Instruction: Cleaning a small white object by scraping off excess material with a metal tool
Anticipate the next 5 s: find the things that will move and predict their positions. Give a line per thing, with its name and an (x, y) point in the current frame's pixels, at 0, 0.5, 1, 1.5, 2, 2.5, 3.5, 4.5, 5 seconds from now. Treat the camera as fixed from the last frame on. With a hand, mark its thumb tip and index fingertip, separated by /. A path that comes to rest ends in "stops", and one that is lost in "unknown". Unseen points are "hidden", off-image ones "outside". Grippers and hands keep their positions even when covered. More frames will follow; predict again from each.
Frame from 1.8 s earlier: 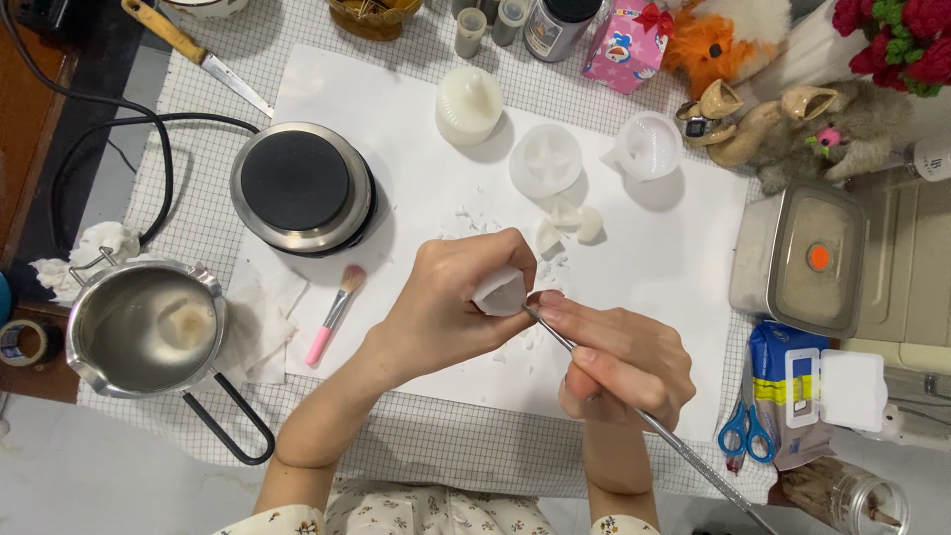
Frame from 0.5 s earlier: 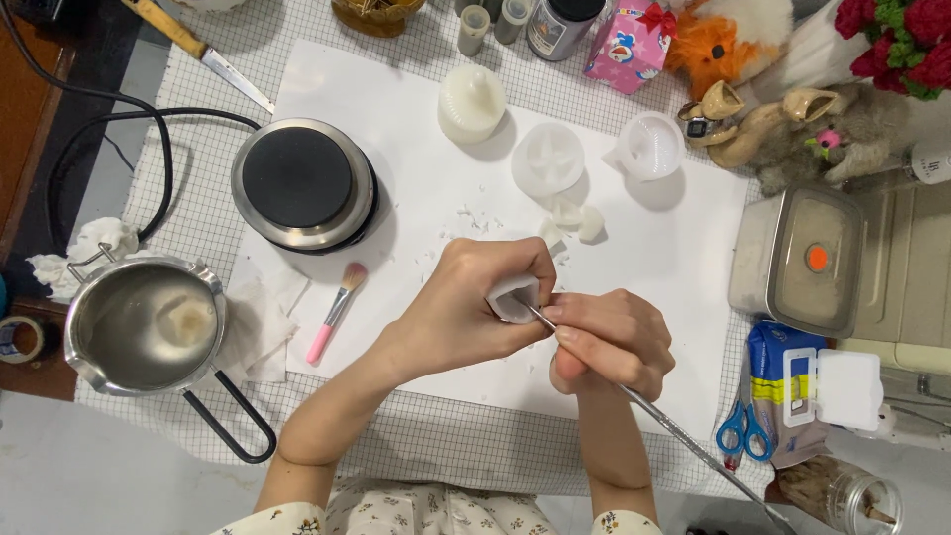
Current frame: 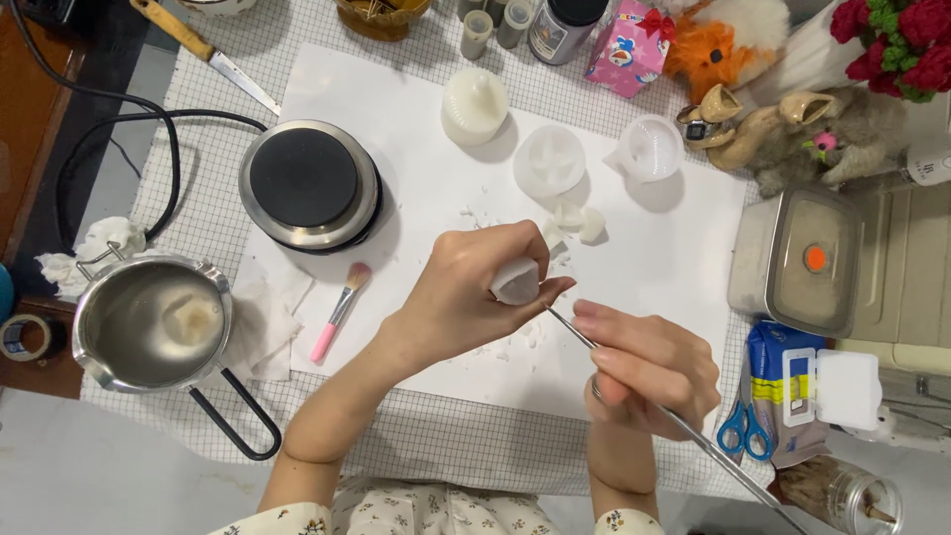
small white silicone mold: (516, 282) (512, 290) (513, 296) (511, 303) (519, 304) (513, 285) (513, 300) (517, 303) (516, 308)
long metal scraping tool: (676, 418) (648, 424) (637, 427) (641, 418) (637, 423) (690, 412) (651, 432) (629, 428) (628, 429)
left hand: (569, 283)/(532, 277) (563, 279)/(526, 281) (561, 283)/(527, 286) (558, 304)/(533, 302) (566, 309)/(546, 305) (571, 274)/(540, 281) (579, 297)/(536, 295) (580, 292)/(534, 299) (564, 282)/(530, 298)
right hand: (607, 388)/(607, 359) (591, 384)/(585, 356) (584, 393)/(586, 360) (585, 391)/(585, 363) (561, 376)/(566, 350) (604, 383)/(606, 353) (594, 407)/(604, 375) (562, 401)/(583, 370) (573, 403)/(584, 369)

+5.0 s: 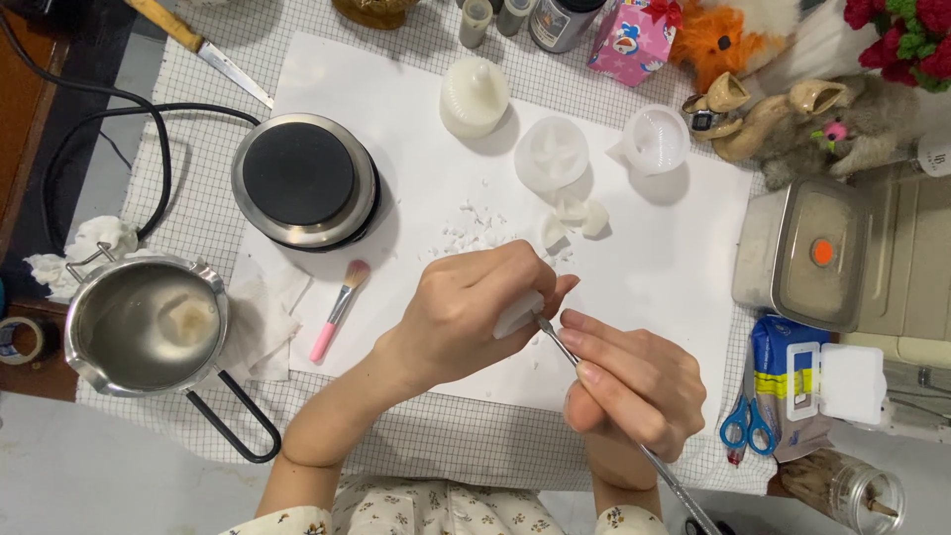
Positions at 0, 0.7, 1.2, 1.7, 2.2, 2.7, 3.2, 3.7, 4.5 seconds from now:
long metal scraping tool: (636, 438) (628, 439) (609, 443) (692, 424) (644, 437) (651, 426) (665, 428) (649, 434) (654, 434)
left hand: (569, 285)/(533, 301) (575, 293)/(536, 306) (593, 312)/(554, 313) (584, 291)/(541, 296) (586, 303)/(543, 310) (594, 300)/(548, 302) (570, 281)/(544, 306) (567, 295)/(551, 305) (567, 280)/(543, 304)
right hand: (579, 412)/(590, 375) (560, 403)/(577, 374) (550, 386)/(570, 373) (613, 394)/(608, 357) (577, 409)/(586, 374) (587, 398)/(593, 367) (580, 412)/(584, 364) (561, 394)/(572, 360) (564, 402)/(574, 362)

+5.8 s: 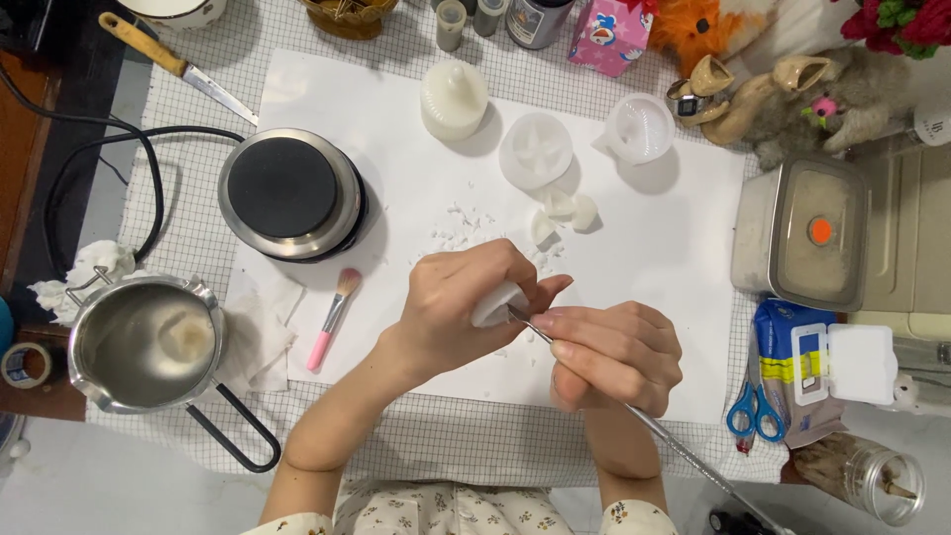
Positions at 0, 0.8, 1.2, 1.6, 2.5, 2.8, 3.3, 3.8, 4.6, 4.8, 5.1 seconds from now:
small white silicone mold: (498, 305) (502, 305) (502, 292) (511, 294) (507, 302) (507, 305) (519, 282) (514, 262) stops
long metal scraping tool: (648, 422) (606, 431) (673, 414) (676, 387) (676, 415) (681, 416) (701, 410) (669, 385) (690, 364) (680, 366) (659, 374)
left hand: (556, 278)/(531, 300) (564, 292)/(533, 301) (553, 273)/(525, 283) (550, 293)/(533, 298) (565, 309)/(544, 304) (575, 313)/(543, 306) (556, 274)/(564, 258) (544, 271)/(548, 239) (567, 279)/(559, 244) stops
right hand: (554, 391)/(561, 352) (520, 403)/(546, 365) (572, 385)/(570, 344) (566, 360)/(561, 325) (570, 386)/(561, 348) (580, 389)/(570, 346) (599, 391)/(604, 344) (560, 339)/(567, 318) (586, 304)/(581, 291) (581, 302)/(580, 293) (573, 317)/(576, 298)

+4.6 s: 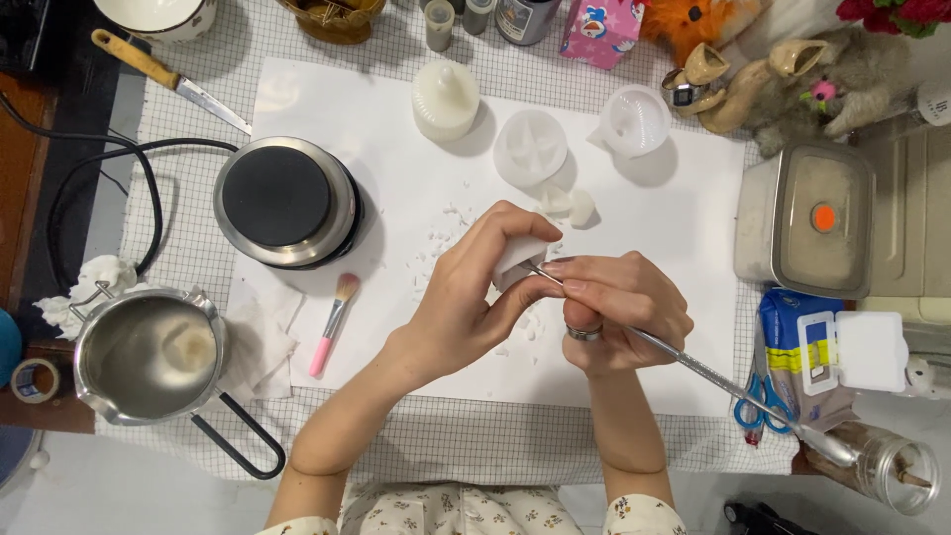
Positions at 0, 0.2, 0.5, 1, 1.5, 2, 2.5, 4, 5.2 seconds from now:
small white silicone mold: (519, 262) (517, 260) (512, 260) (513, 252) (494, 264) (498, 257) (502, 259) (507, 277) (505, 259)
long metal scraping tool: (684, 358) (674, 360) (654, 369) (660, 356) (641, 363) (644, 373) (657, 357) (651, 363) (616, 383)
left hand: (558, 276)/(549, 240) (556, 272)/(546, 238) (554, 279)/(546, 239) (552, 266)/(548, 231) (547, 285)/(532, 256) (555, 281)/(540, 241) (553, 283)/(539, 251) (534, 300)/(544, 264) (535, 278)/(538, 233)
right hand: (577, 301)/(573, 287) (572, 299)/(572, 289) (565, 314)/(569, 294) (565, 292)/(563, 280) (545, 324)/(546, 295) (548, 324)/(552, 294) (556, 326)/(543, 298) (553, 342)/(538, 321) (544, 330)/(539, 314)

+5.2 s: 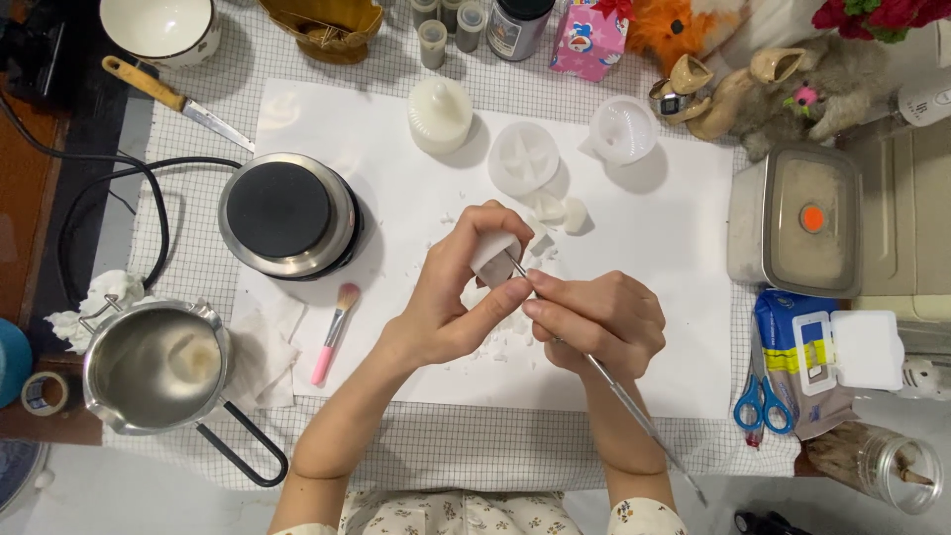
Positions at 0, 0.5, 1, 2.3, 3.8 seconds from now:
small white silicone mold: (496, 259) (504, 260) (498, 273) (512, 301) (495, 279)
long metal scraping tool: (606, 376) (607, 384) (639, 373) (682, 387) (669, 364)
left hand: (526, 276)/(527, 233) (537, 282)/(528, 242) (537, 287)/(531, 256) (559, 317)/(542, 296) (551, 293)/(528, 277)
right hand: (536, 326)/(532, 312) (536, 334)/(543, 322) (553, 338)/(545, 320) (569, 346)/(564, 328) (554, 318)/(553, 302)

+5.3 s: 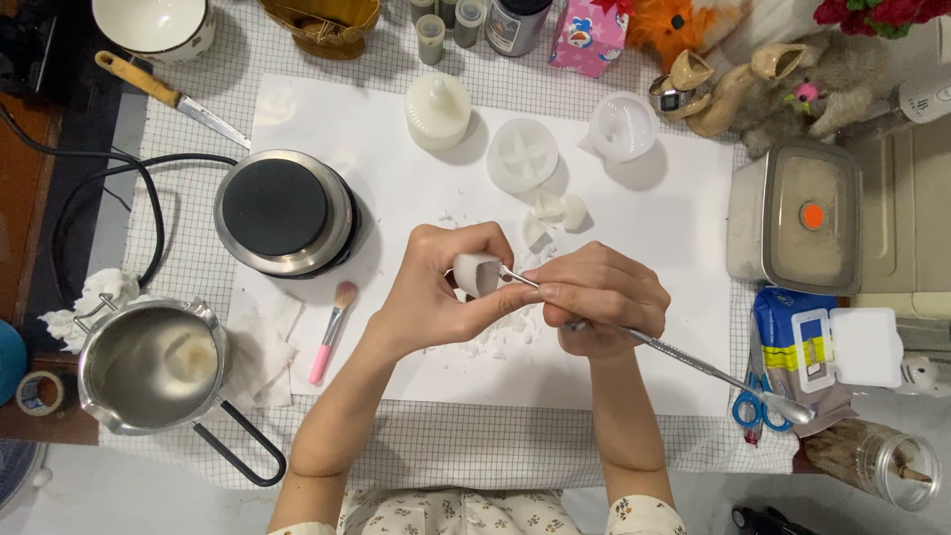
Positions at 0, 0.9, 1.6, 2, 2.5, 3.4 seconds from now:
small white silicone mold: (477, 273) (445, 257) (484, 280) (474, 243) (455, 192) (467, 213)
long metal scraping tool: (648, 340) (659, 355) (658, 376) (700, 375) (570, 293) (543, 284)
left hand: (537, 292)/(504, 285) (517, 274)/(484, 250) (531, 299)/(523, 262) (516, 253)/(510, 221) (497, 219)/(478, 155) (526, 259)/(502, 202)
right hand: (541, 313)/(540, 297) (567, 318)/(557, 307) (586, 352)/(569, 322) (650, 368)/(595, 332) (562, 285)/(550, 265) (538, 288)/(517, 266)

